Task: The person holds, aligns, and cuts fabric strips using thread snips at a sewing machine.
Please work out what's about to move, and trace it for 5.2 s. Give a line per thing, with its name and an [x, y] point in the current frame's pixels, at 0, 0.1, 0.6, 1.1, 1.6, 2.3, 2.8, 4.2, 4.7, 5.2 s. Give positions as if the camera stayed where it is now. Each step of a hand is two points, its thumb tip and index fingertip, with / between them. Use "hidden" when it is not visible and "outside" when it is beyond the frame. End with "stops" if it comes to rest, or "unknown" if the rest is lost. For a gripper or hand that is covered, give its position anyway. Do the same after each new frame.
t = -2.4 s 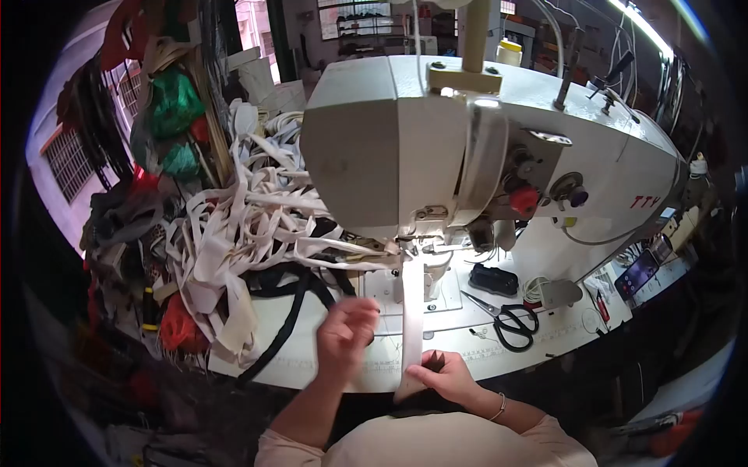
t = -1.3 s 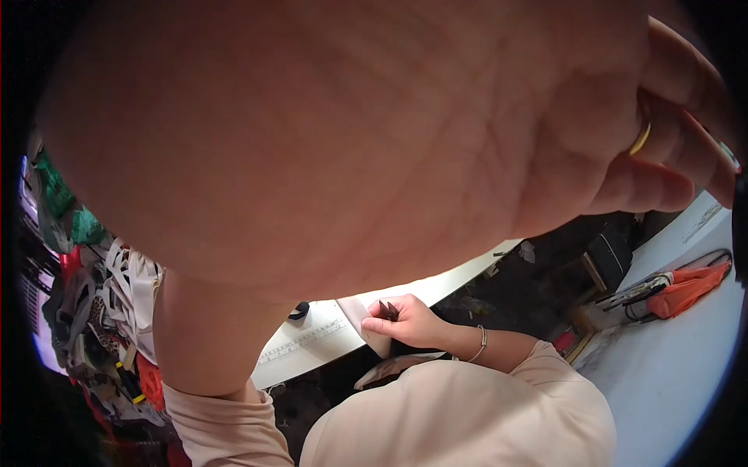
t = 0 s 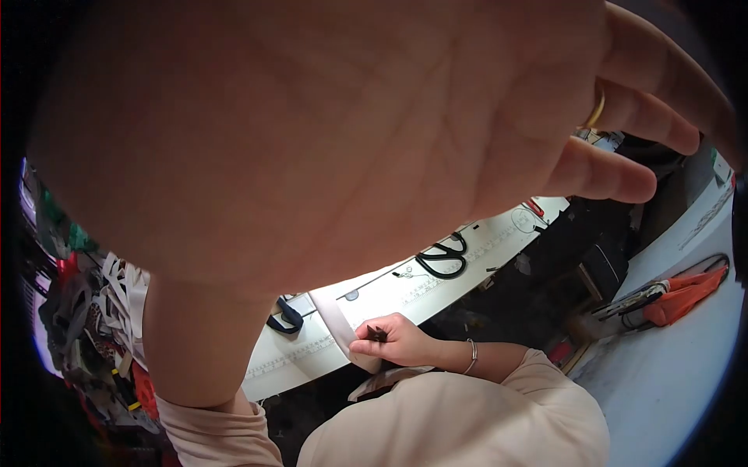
white fabric strip: [337, 321] [337, 322] [336, 321] [333, 309] [331, 298] [320, 291] [319, 288] [327, 299] [314, 299] [333, 321]
black thread snips: [376, 335] [378, 335] [378, 336] [379, 337] [379, 337] [371, 322] [369, 316] [381, 337] [368, 332] [364, 328]

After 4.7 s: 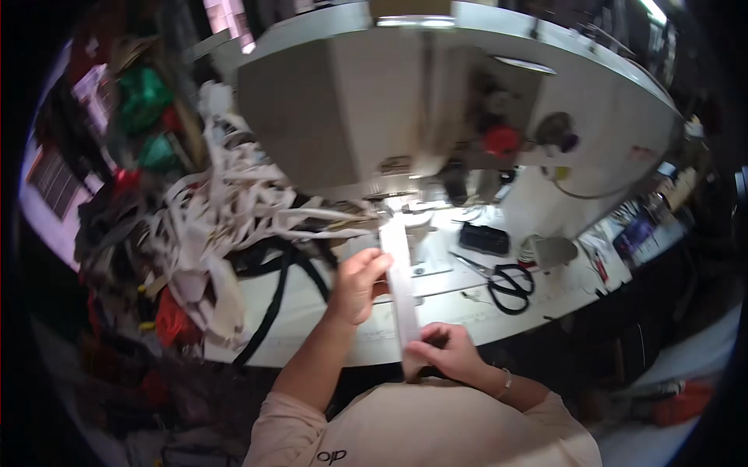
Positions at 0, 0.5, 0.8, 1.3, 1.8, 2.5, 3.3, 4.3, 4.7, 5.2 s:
white fabric strip: [401, 292] [408, 318] [422, 361] [414, 357] [413, 356] [406, 286] [413, 288] [404, 288] stops
black thread snips: [437, 340] [434, 335] [447, 339] [439, 337] [438, 336] [439, 337] [448, 347] [701, 318] [700, 381] [713, 313]
left hand: [388, 262]/[394, 259] [213, 250]/[319, 141] [271, 230]/[391, 134] [276, 245]/[353, 174] [296, 265]/[346, 215] [363, 257]/[371, 240] [402, 242]/[410, 243] [395, 281]/[398, 282] [398, 285]/[401, 282] [400, 283]/[405, 280]
right hand: [412, 348]/[414, 347] [410, 342]/[413, 344] [422, 344]/[424, 346] [416, 343]/[420, 346] [413, 346]/[416, 345] [417, 346]/[420, 347] [421, 354]/[426, 354] [708, 336]/[713, 296] unknown

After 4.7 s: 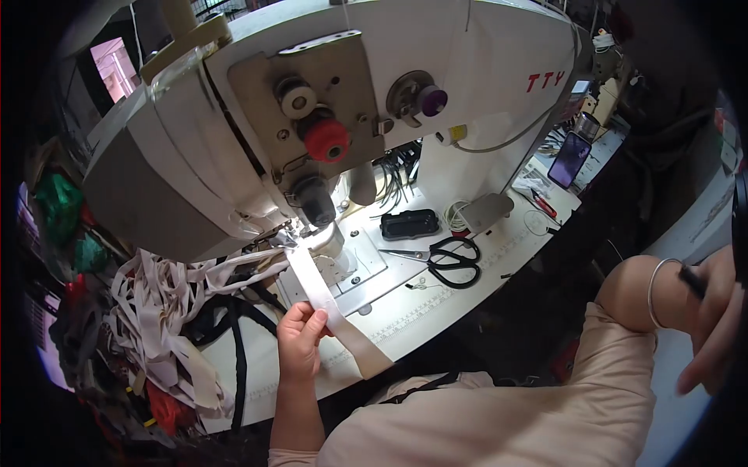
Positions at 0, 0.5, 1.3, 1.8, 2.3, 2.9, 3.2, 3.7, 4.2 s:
black thread snips: [694, 281] [684, 223] [372, 313] [379, 319] [490, 259] [680, 260] [466, 245] [378, 297] [379, 310]
left hand: [320, 313]/[323, 308] [320, 312]/[325, 305] [313, 291]/[323, 290] [312, 282]/[316, 282] [315, 292]/[316, 288] [318, 298]/[318, 292] [323, 308]/[324, 299] [330, 304]/[330, 296] [319, 296]/[322, 291]
right hand: [710, 302]/[715, 288] [685, 260]/[692, 250] [349, 329]/[351, 327] [353, 336]/[354, 334] [451, 266]/[446, 257] unknown

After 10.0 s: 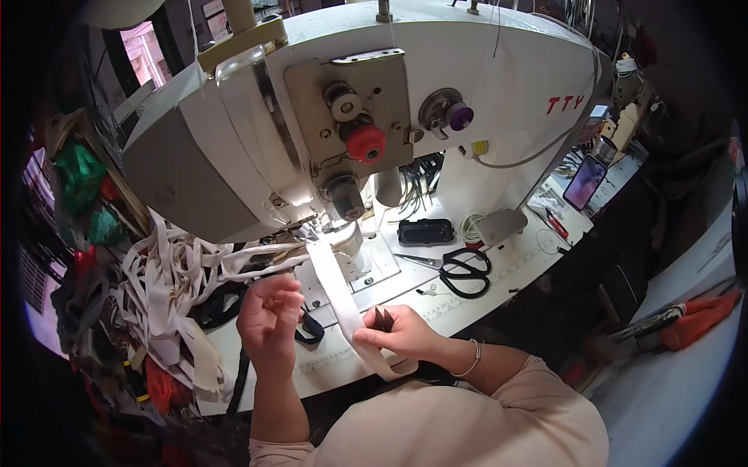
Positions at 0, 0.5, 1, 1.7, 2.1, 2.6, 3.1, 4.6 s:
white fabric strip: [341, 304] [342, 303] [341, 301] [345, 301] [341, 301] [344, 303] [345, 305] [350, 272]
black thread snips: [382, 321] [382, 314] [379, 309] [383, 306] [379, 308] [387, 322] [386, 322] [403, 306]
left hand: [299, 300]/[289, 280] [335, 296]/[332, 284] [328, 275]/[331, 270] [321, 269]/[328, 268] [326, 277]/[333, 277] [329, 286]/[337, 287] [330, 290]/[337, 290] [80, 316]/[89, 231]
right hand: [360, 335]/[366, 336] [358, 328]/[361, 331] [358, 325]/[361, 327] [356, 322]/[360, 323] [354, 324]/[358, 325] [362, 338]/[366, 337] [360, 339]/[368, 339] [377, 316]/[377, 321]

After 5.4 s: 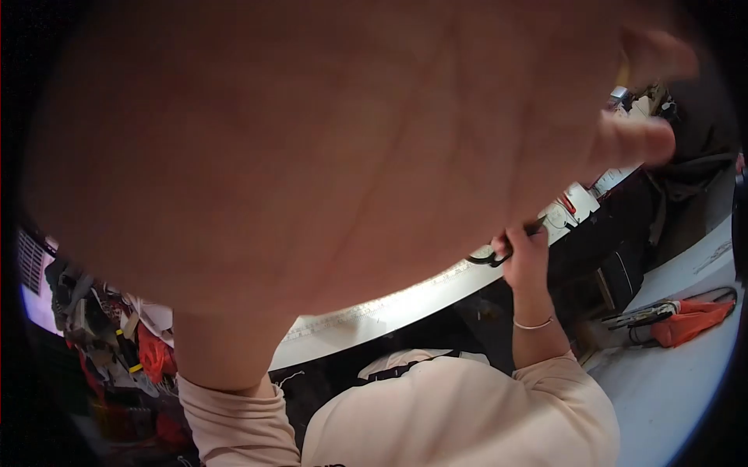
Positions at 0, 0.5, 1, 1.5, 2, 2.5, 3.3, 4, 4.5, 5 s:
white fabric strip: hidden hidden hidden [347, 237] [344, 240] [344, 232] [339, 218] [331, 207] [317, 186] hidden
black thread snips: [526, 232] [479, 251] [462, 258] [414, 236] [393, 258] [389, 250] [384, 237] [382, 222] [499, 210] [487, 194]
left hand: [127, 168]/[264, 27] [215, 47]/outside [228, 49]/outside [287, 237]/[296, 230] [330, 239]/[337, 239] [334, 236]/[339, 235] [338, 242]/[342, 248] [324, 216]/[328, 224] [313, 193]/[317, 193] [316, 172]/[324, 169]
right hand: [498, 222]/[493, 223] [453, 251]/[449, 256] [437, 256]/[434, 262] [388, 235]/[382, 235] [363, 269]/[364, 273] [386, 259]/[374, 245] [356, 249]/[361, 256] [351, 227]/[353, 235] [476, 200]/[477, 199] [467, 186]/[467, 181]

